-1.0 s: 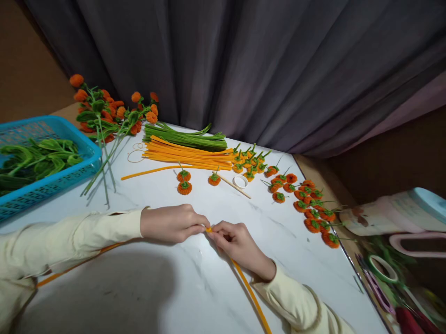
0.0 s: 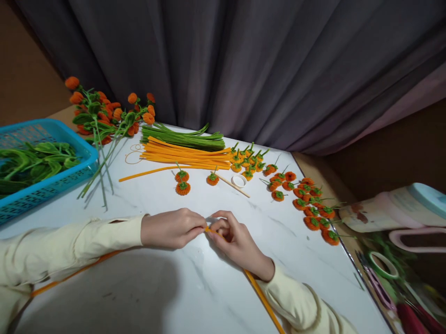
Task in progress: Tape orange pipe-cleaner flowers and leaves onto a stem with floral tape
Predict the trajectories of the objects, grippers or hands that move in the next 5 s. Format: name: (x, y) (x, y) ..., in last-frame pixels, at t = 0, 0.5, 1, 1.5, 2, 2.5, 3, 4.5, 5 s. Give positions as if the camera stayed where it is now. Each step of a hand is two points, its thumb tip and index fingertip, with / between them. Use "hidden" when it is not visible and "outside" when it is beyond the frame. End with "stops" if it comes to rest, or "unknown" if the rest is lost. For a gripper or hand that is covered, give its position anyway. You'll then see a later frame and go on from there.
long joined orange pipe cleaners: (207, 230) (206, 232) (206, 233) (207, 232) (207, 229) (205, 235) (204, 235) (204, 240) (202, 243)
left hand: (205, 229)/(206, 237) (202, 231)/(204, 237) (204, 233)/(206, 238) (204, 234)/(206, 237) (203, 229)/(203, 231) (201, 236)/(198, 243) (200, 235)/(199, 242) (194, 242)/(199, 245) (197, 244)/(192, 247)
right hand: (211, 234)/(211, 219) (211, 236)/(212, 222) (211, 236)/(212, 223) (211, 235)/(215, 222) (213, 238)/(208, 222) (208, 238)/(209, 213) (211, 237)/(211, 214) (205, 248)/(204, 221) (207, 250)/(204, 241)

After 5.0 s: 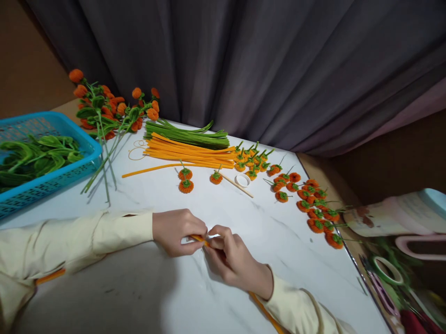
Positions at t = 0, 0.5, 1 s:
right hand: (210, 249)/(207, 240) (203, 257)/(210, 234) (206, 252)/(214, 234)

